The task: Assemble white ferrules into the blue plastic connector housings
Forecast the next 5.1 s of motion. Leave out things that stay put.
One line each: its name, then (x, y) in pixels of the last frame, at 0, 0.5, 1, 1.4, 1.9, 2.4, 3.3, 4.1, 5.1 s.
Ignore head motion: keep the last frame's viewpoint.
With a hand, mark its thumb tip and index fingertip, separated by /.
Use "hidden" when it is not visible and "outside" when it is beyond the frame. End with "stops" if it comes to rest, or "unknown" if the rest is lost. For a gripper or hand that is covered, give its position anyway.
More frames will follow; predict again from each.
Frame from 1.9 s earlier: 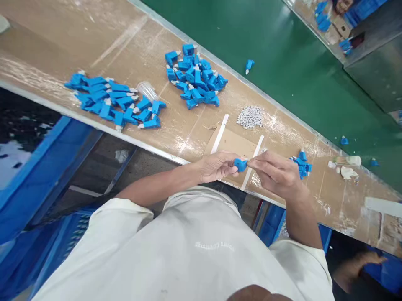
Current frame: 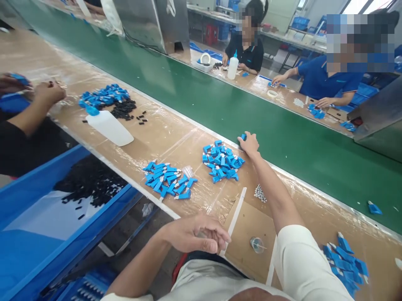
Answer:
blue connector housing: (244, 137) (254, 196) (261, 257) (247, 242) (246, 245) (263, 265) (263, 265) (243, 242) (242, 245)
thin wooden pick: hidden hidden (278, 250) (262, 243) (256, 248) (272, 255) (264, 258) (276, 223) (278, 203)
left hand: (217, 253)/(230, 249) (244, 207)/(244, 189) (254, 234)/(251, 227) (244, 227)/(242, 223) (242, 230)/(238, 226) (254, 245)/(252, 247) (256, 248)/(251, 252) (230, 232)/(232, 231) (237, 229)/(241, 220)
right hand: (240, 138)/(245, 133) (248, 192)/(249, 179) (266, 254)/(271, 238) (256, 242)/(255, 242) (250, 246)/(247, 247) (280, 258)/(278, 258) (267, 261)/(266, 265) (272, 226)/(272, 219) (277, 199)/(285, 208)

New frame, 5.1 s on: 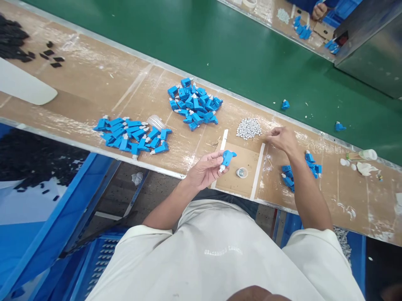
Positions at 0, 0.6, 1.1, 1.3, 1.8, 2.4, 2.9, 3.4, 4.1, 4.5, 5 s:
blue connector housing: (227, 158) (244, 168) (243, 169) (242, 170) (242, 170) (244, 174) (241, 172) (177, 94) hidden hidden hidden
blue connector housing: (285, 105) (285, 105) (285, 105) (285, 105) (285, 105) (285, 105) (285, 105) (285, 105) (285, 105) (246, 57) (314, 152)
blue connector housing: (340, 126) (340, 126) (340, 126) (340, 126) (340, 126) (340, 126) (340, 126) (340, 126) (279, 93) hidden hidden
thin wooden pick: (264, 138) (257, 173) (256, 174) (254, 175) (254, 174) hidden hidden hidden hidden hidden hidden
left hand: (225, 160)/(229, 154) (244, 172)/(244, 160) (244, 175)/(244, 163) (243, 175)/(243, 162) (243, 176)/(242, 162) (246, 182)/(245, 167) (244, 185)/(244, 170) (179, 92)/(181, 91) (168, 103)/(167, 107) (191, 123)/(191, 126) (214, 136)/(213, 134)
right hand: (262, 134)/(270, 140) (249, 181)/(259, 172) (246, 182)/(260, 173) (244, 181)/(258, 174) (242, 178)/(255, 175) (245, 183)/(251, 170) (241, 184)/(248, 169) (261, 159)/(264, 154) (275, 91)/(274, 96) (236, 84)/(242, 84) (296, 154)/(299, 156)

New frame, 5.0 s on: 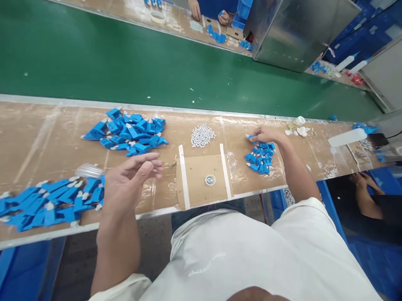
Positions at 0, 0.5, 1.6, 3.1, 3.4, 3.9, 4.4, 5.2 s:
blue connector housing: (251, 137) (230, 158) (186, 167) (202, 179) (207, 183) (207, 183) (205, 184) (191, 179)
thin wooden pick: hidden hidden (214, 175) (224, 166) (219, 173) (217, 174) (215, 176) (214, 169)
left hand: (154, 161)/(156, 157) (222, 167)/(221, 149) (184, 163)/(183, 162) (203, 174)/(207, 179) (208, 176)/(212, 180) (208, 177)/(212, 181) (206, 177)/(212, 180) (195, 173)/(196, 175)
right hand: (250, 138)/(253, 140) (229, 157)/(225, 151) (211, 177)/(210, 178) (229, 162)/(227, 161) (227, 171)/(224, 170) (224, 174)/(219, 173) (223, 175)/(218, 175) (216, 164)/(216, 168)

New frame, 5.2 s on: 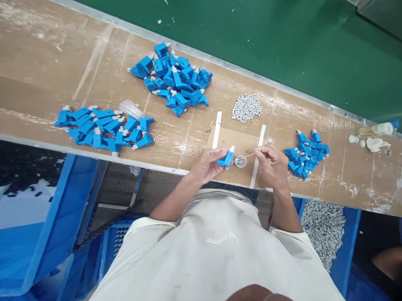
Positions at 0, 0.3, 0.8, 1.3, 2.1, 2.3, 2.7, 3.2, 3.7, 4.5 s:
blue connector housing: (227, 158) (226, 158) (227, 157) (225, 157) (237, 167) stops
thin wooden pick: (250, 155) (247, 157) (263, 112) hidden hidden hidden hidden hidden (245, 165) (244, 166)
left hand: (230, 152)/(230, 154) (229, 151)/(228, 152) (229, 151)/(229, 153) (228, 151)/(227, 151) (238, 160)/(236, 162) (237, 162)/(235, 163) (237, 162)/(235, 163) (237, 160)/(234, 164) (238, 163)/(230, 169) (237, 163)/(233, 166)
right hand: (256, 150)/(252, 154) (249, 154)/(246, 152) (262, 112)/(261, 113) (259, 116)/(264, 118) (246, 163)/(244, 164) (245, 161)/(243, 163) (243, 161)/(242, 164) (246, 161)/(245, 163) (245, 166)/(242, 166) (244, 170)/(239, 171)

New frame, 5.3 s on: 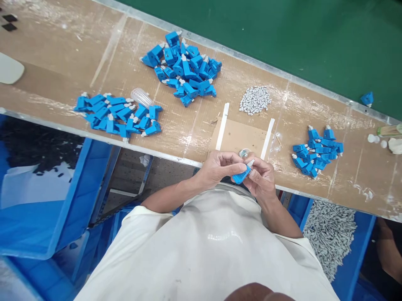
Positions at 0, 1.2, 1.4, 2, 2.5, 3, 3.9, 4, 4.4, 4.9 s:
blue connector housing: (367, 99) (367, 99) (367, 99) (368, 74) (272, 181) (231, 157) (233, 156) (236, 156) (245, 167) (243, 169)
thin wooden pick: hidden hidden hidden hidden hidden (251, 153) (255, 156) (254, 156) (260, 161) (256, 162)
left hand: (250, 167)/(242, 173) (246, 220)/(251, 212) (247, 217)/(251, 208) (263, 194)/(264, 191) (260, 168)/(261, 172) (227, 148)/(227, 147) (233, 149)/(233, 149) (235, 150)/(235, 152) (244, 159)/(243, 163) (244, 161)/(243, 165)

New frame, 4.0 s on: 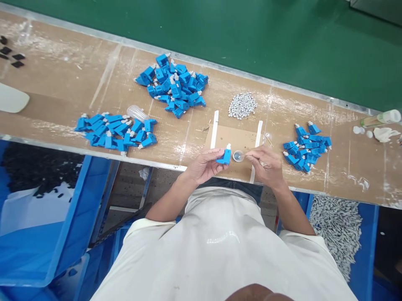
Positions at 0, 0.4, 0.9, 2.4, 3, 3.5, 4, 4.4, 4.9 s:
blue connector housing: (225, 156) (233, 165) (231, 166) (216, 156) (217, 153) (222, 158) (219, 158) (218, 159) (220, 163)
thin wooden pick: (245, 156) (248, 158) (245, 159) (258, 112) (253, 140) (247, 154) (238, 156) stops
left hand: (227, 152)/(227, 154) (235, 159)/(236, 164) (234, 160)/(235, 165) (218, 154)/(222, 157) (221, 150)/(225, 152) (225, 152)/(230, 156) (225, 152)/(228, 155) (226, 152)/(227, 159) (233, 154)/(227, 161)
right hand: (250, 155)/(246, 157) (260, 158)/(255, 155) (252, 161)/(246, 158) (255, 114)/(254, 117) (248, 135)/(252, 136) (244, 153)/(247, 153) (239, 153)/(241, 154) (236, 154)/(239, 156) (237, 159)/(234, 160)

